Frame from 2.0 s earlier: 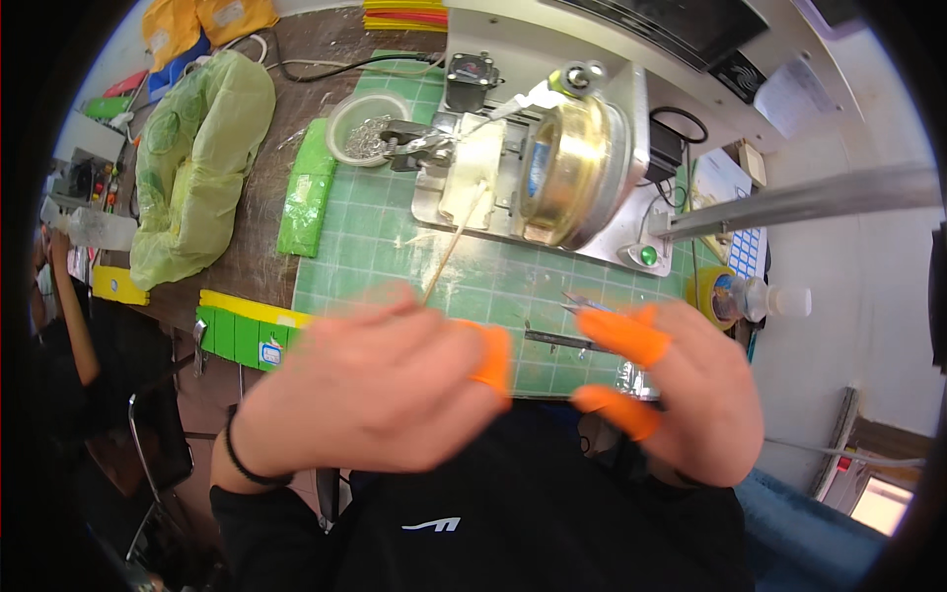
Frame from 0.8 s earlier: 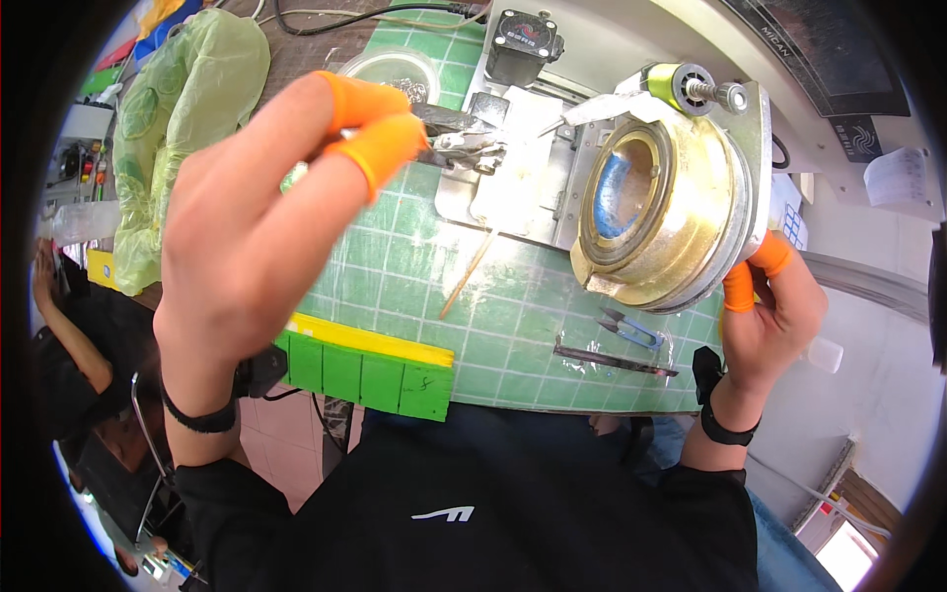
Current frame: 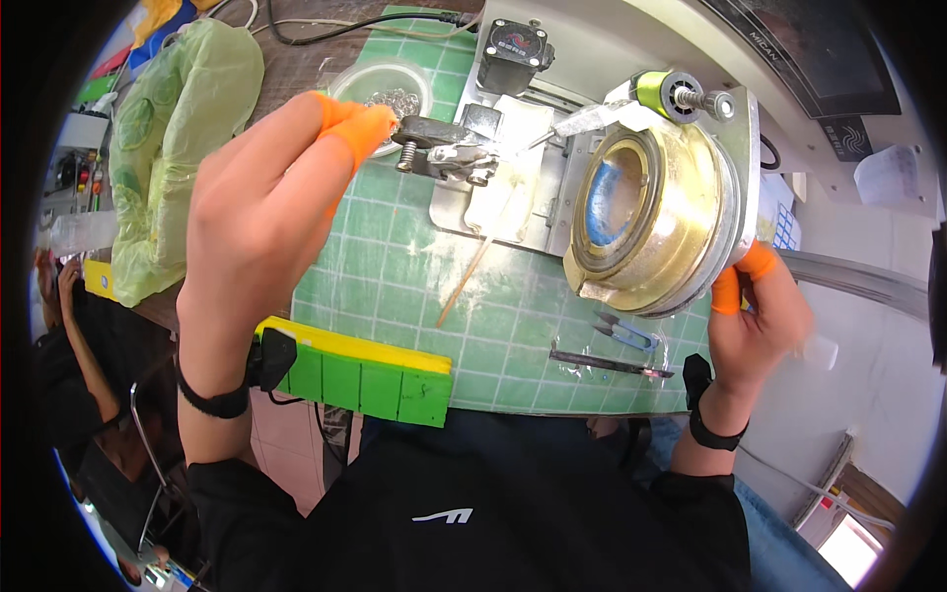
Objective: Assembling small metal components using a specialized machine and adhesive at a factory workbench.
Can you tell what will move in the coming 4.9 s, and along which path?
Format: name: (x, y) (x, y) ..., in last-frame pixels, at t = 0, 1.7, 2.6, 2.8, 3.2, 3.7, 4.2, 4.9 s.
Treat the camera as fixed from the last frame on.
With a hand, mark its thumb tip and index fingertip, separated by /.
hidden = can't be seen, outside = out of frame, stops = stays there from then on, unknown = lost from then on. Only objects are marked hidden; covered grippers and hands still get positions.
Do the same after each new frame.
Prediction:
left hand: (350, 154)/(369, 121) (371, 136)/(397, 97) (667, 40)/(696, 26) (659, 97)/(739, 76) (505, 110)/(563, 84) (427, 386)/(432, 362) (490, 134)/(535, 113) (465, 352)/(475, 337)
right hand: (713, 255)/(730, 249) (827, 353)/(838, 329) (517, 178)/(513, 159) (524, 150)/(520, 136) (532, 120)/(525, 109) (501, 203)/(496, 192) (533, 120)/(520, 114) (497, 331)/(485, 308)

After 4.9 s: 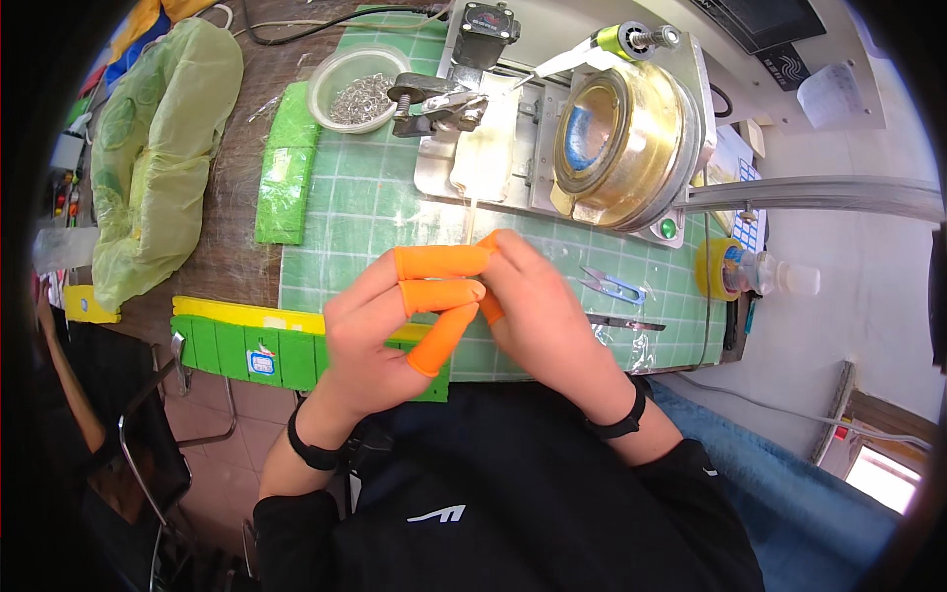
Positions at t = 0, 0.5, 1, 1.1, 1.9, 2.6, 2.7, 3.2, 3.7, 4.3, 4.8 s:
thin wooden applicator stick: (471, 219) (497, 176) (546, 190) (545, 200) (471, 250) stops
left hand: (463, 307)/(473, 286) (447, 294)/(457, 278) (447, 290)/(455, 273) (447, 291)/(456, 273) (459, 301)/(466, 286) (381, 79)/(394, 54) (382, 80)/(394, 55) (378, 83)/(394, 60) (367, 87)/(390, 63) (390, 82)/(418, 68) (369, 95)/(394, 78)
right hand: (488, 296)/(474, 274) (502, 249)/(501, 187) (571, 328)/(578, 282) (562, 325)/(568, 279) (645, 265)/(667, 217) (697, 290)/(687, 271) (695, 291)/(686, 272) (698, 285)/(681, 294) (700, 287)/(683, 301) (704, 286)/(688, 294) (696, 284)/(678, 296)

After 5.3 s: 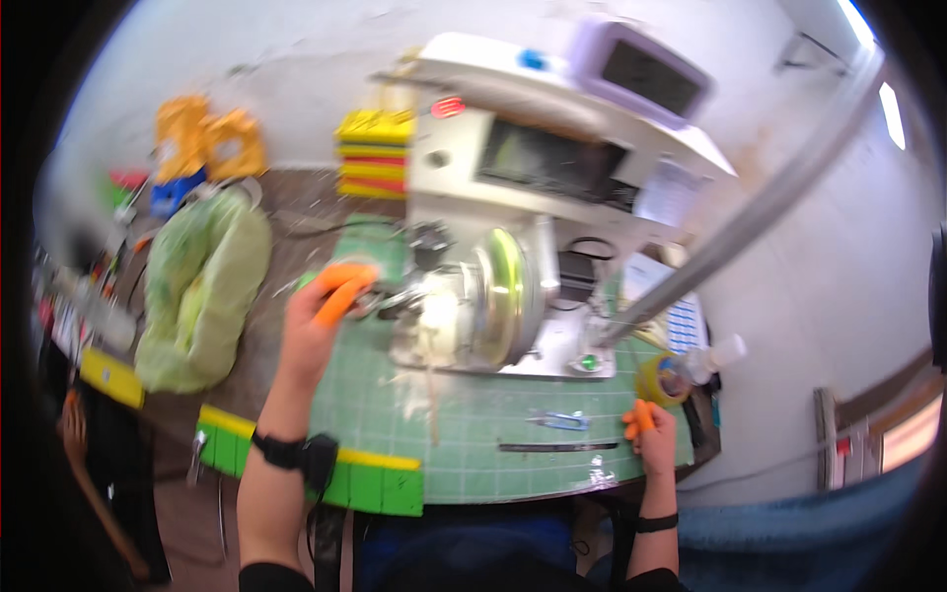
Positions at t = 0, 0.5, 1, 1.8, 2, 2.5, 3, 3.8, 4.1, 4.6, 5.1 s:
blue thread snips: (561, 422) (561, 422) (561, 422) (561, 422) (561, 422) (561, 422) (561, 422) (561, 422) (561, 422) (560, 420) (461, 449)
left hand: (352, 288)/(365, 277) (350, 288)/(367, 274) (318, 280)/(335, 259) (346, 275)/(366, 259) (352, 273)/(372, 257) (357, 276)/(376, 259) (368, 291)/(384, 266) (364, 304)/(385, 275) (387, 292)/(396, 272) (428, 294)/(425, 287) (419, 298)/(422, 291)
right hand: (638, 404)/(627, 420) (638, 407)/(627, 425) (634, 407)/(622, 423) (655, 400)/(643, 410) (656, 400)/(644, 408) (656, 399)/(644, 407) (654, 396)/(642, 406) (650, 399)/(637, 413) (617, 417)/(613, 417) (571, 434)/(572, 406) (461, 460)/(462, 450)

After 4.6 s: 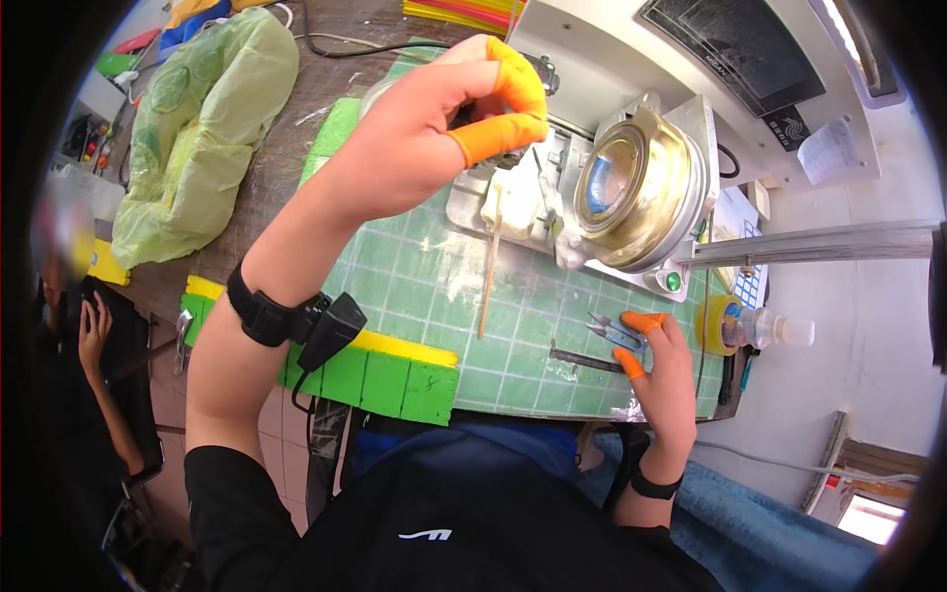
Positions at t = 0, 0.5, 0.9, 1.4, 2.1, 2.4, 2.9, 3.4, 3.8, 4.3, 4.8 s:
blue thread snips: (617, 333) (531, 371) (549, 236) (549, 213) (575, 363) (598, 373) (612, 358) (616, 318) (612, 337) stops
left hand: (526, 142)/(523, 131) (511, 144)/(517, 136) (513, 149)/(520, 135) (508, 147)/(519, 127) (512, 124)/(521, 109) (287, 117)/(295, 101) (316, 131)/(336, 120) (145, 260)/(157, 166) (432, 172)/(480, 105) (479, 135)/(497, 116) (513, 152)/(497, 144)
right hand: (623, 351)/(634, 320) (528, 386)/(528, 368) (588, 218)/(494, 251) (581, 197)/(538, 204) (596, 345)/(538, 385) (622, 358)/(573, 381) (618, 342)/(590, 340) (617, 329)/(621, 309) (498, 309)/(490, 244) (555, 143)/(543, 139) (558, 145)/(547, 136)

